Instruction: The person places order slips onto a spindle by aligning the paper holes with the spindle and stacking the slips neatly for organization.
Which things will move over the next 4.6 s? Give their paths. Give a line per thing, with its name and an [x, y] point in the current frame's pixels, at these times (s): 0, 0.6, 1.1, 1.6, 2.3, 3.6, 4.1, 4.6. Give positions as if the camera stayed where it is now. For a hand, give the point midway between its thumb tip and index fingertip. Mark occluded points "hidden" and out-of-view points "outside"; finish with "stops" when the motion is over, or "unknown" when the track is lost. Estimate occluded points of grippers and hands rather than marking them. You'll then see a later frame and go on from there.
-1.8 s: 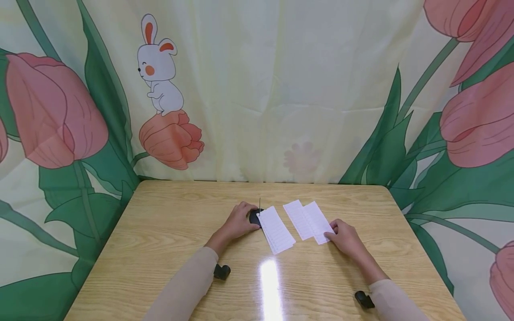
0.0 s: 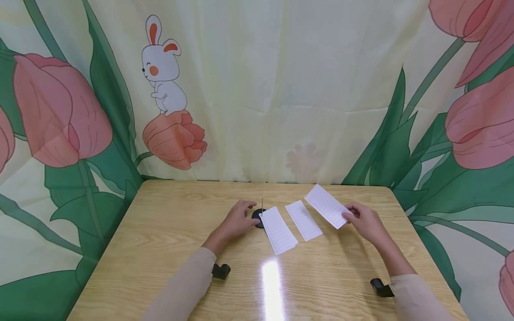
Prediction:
white lined order slip: [328, 206] [322, 195] [307, 186] [295, 186] [285, 190] [285, 202] stops
left hand: [261, 212] [252, 193] [255, 181] [264, 176] [264, 181] [265, 193] stops
right hand: [347, 214] [342, 200] [329, 192] [315, 191] [304, 196] [302, 209] stops

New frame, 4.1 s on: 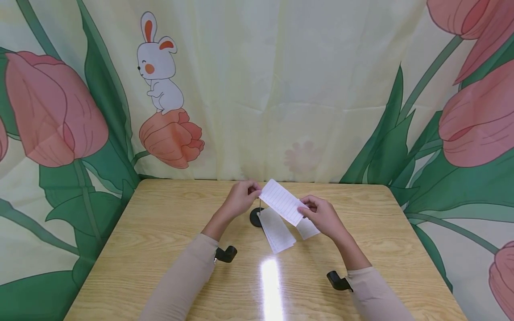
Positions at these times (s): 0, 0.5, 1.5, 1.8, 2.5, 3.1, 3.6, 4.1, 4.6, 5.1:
white lined order slip: [283, 202] [283, 203] [282, 207] [280, 212] [279, 221] [276, 227] stops
left hand: [263, 193] [263, 194] [263, 197] [264, 200] [264, 206] [263, 212] stops
right hand: [301, 208] [301, 208] [299, 214] [297, 221] [294, 230] [293, 235] [292, 237] [290, 238] [292, 238] [306, 229]

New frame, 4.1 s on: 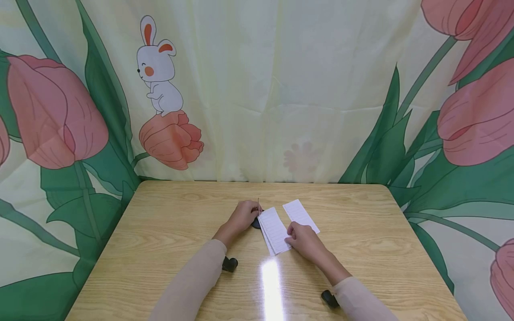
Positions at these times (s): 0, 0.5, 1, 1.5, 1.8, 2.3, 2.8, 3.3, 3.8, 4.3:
right hand: [290, 239] [291, 238] [306, 230] [314, 225] [314, 228] [313, 230] [312, 231] [312, 228] [315, 225] [321, 221]

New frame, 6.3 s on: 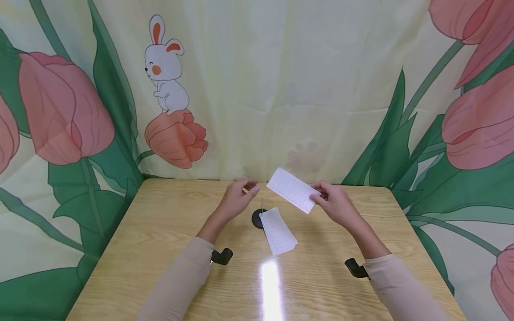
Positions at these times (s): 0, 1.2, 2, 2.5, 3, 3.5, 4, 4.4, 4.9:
white lined order slip: [293, 190] [285, 202] [284, 204] [284, 205] [284, 206] [282, 211] [280, 220] [277, 225] [276, 230]
left hand: [262, 186] [266, 191] [266, 193] [266, 194] [266, 194] [266, 198] [266, 204] [266, 208] [266, 213]
right hand: [314, 194] [302, 208] [302, 208] [302, 210] [300, 213] [299, 218] [295, 228] [290, 236] [288, 239]

